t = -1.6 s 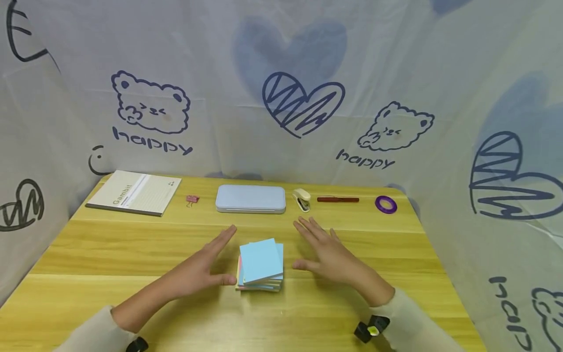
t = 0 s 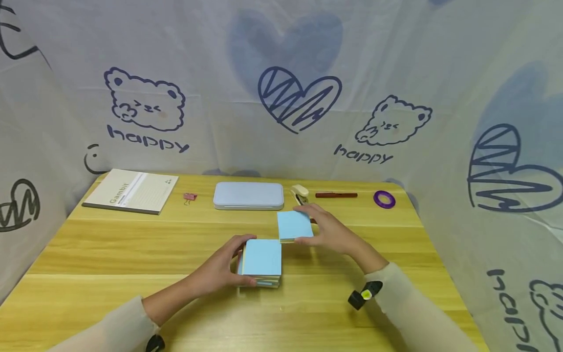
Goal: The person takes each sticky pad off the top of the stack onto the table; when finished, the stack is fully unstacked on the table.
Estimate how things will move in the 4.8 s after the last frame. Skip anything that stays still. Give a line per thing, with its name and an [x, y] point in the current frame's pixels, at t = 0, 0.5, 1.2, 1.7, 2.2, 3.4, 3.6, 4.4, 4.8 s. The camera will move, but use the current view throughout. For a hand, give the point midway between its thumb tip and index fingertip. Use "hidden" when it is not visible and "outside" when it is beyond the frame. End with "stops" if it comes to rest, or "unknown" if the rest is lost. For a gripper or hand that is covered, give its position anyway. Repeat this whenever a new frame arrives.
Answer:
blue sticky pad: [262, 258] [262, 258] [262, 258] [262, 258] [261, 258] [306, 237] [322, 229] [338, 225] [338, 225]
right hand: [291, 222] [300, 217] [299, 221] [285, 229] [261, 254] [298, 233] [314, 225] [329, 223] [329, 224]

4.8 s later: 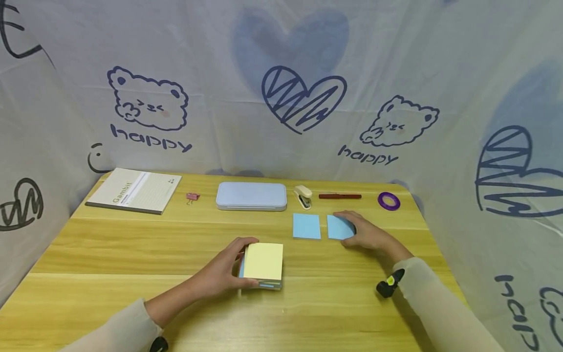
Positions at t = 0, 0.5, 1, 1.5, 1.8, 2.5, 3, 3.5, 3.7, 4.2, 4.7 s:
yellow sticky pad: [263, 261] [263, 261] [263, 261] [263, 261] [263, 261] [273, 259] [330, 237] [374, 227] stops
right hand: [332, 225] [330, 224] [310, 233] [275, 252] [263, 257] [270, 253] [325, 233] [365, 224] [365, 226] [365, 227] [352, 221]

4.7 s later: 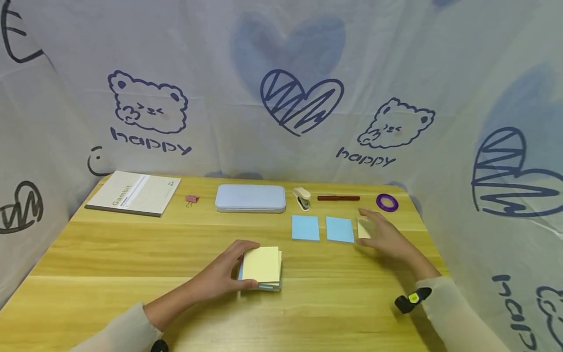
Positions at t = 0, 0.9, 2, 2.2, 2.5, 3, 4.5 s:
yellow sticky pad: [260, 264] [260, 264] [298, 253] [307, 255] [305, 265] stops
right hand: [351, 222] [266, 256] [294, 249] [303, 250] [300, 258] [301, 261] [260, 262]

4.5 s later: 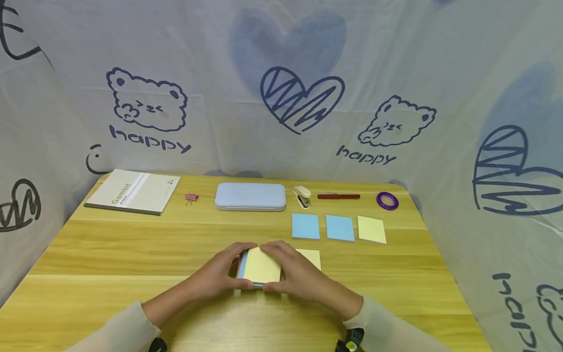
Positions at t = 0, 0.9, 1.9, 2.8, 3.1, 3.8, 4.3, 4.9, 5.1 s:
yellow sticky pad: [262, 265] [277, 261] [348, 261] stops
blue sticky pad: hidden [256, 268] [256, 268] [256, 268] [256, 268] [256, 268] [256, 268] [261, 266] [269, 265]
right hand: [260, 261] [275, 257] [338, 256] [338, 260] [337, 259] [314, 254] [265, 263] [263, 261] [269, 259]

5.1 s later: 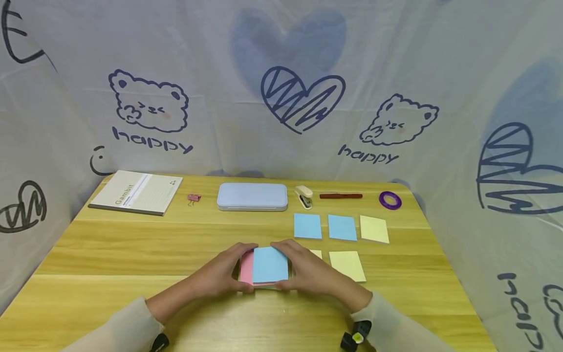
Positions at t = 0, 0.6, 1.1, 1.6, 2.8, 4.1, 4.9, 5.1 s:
blue sticky pad: [270, 265] [320, 261] [382, 264] [387, 268] stops
pink sticky pad: [247, 269] [247, 269] [247, 269] [247, 269] [247, 269] [293, 274] [310, 308] [310, 309]
right hand: [271, 259] [320, 254] [374, 257] [379, 263] [311, 257] [295, 267] [309, 300] [309, 300]

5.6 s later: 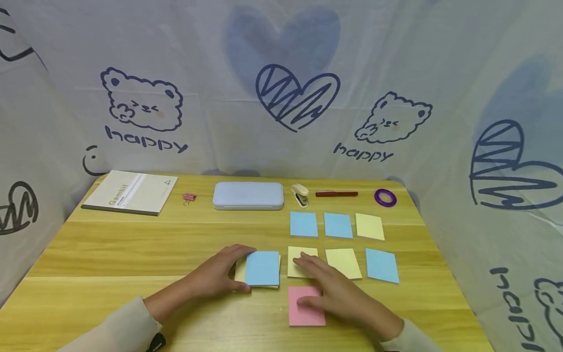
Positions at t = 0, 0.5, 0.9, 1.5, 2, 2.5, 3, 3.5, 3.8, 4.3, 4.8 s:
blue sticky pad: [262, 268] [262, 268] [262, 268] [273, 269] [319, 282] [357, 300] [357, 310] [351, 314] stops
right hand: [293, 274] [267, 262] [264, 262] [273, 262] [314, 274] [348, 292] [348, 300] [344, 288] [326, 272] [279, 262] [268, 265]

